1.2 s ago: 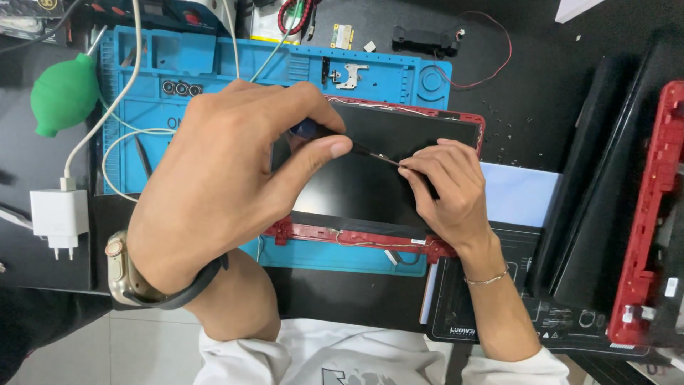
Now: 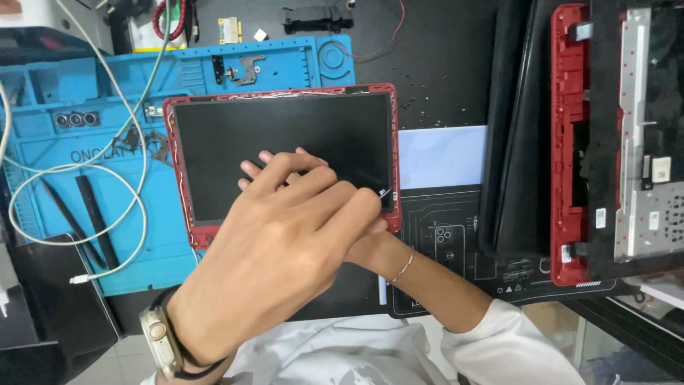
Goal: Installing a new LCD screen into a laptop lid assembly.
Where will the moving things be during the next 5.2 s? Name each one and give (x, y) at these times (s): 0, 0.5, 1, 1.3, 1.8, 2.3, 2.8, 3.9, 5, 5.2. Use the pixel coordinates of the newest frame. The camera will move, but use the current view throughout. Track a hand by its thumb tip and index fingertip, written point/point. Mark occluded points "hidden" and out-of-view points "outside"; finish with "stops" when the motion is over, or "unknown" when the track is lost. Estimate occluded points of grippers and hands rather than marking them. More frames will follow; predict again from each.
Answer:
blue-handled precision screwdriver: (382, 195) (400, 189) (410, 193) (410, 194) hidden hidden hidden (458, 218) (458, 210) (461, 220)
left hand: (340, 242)/(361, 210) (351, 237)/(374, 208) (364, 240)/(382, 209) (370, 244)/(389, 212) (405, 236)/(415, 214) (408, 239)/(403, 226) (419, 243)/(413, 225) (427, 242)/(419, 222) (427, 236)/(423, 211) (422, 246)/(421, 215)
right hand: (266, 229)/(243, 178) (263, 226)/(238, 176) (263, 217)/(240, 173) (264, 221)/(242, 175) (266, 230)/(242, 173) (262, 242)/(239, 186) (259, 245)/(238, 188) stops

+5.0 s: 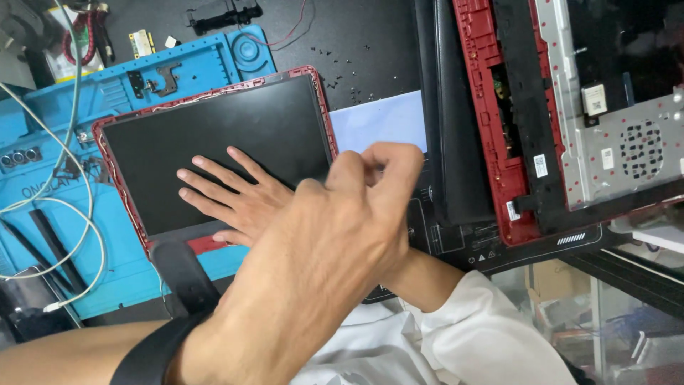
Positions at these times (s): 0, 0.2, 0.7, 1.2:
blue-handled precision screwdriver: (376, 175) (383, 185) (385, 190) (392, 184)
left hand: (347, 208)/(337, 182) (345, 219)/(338, 187) (351, 213)/(340, 202) (354, 211)/(351, 193)

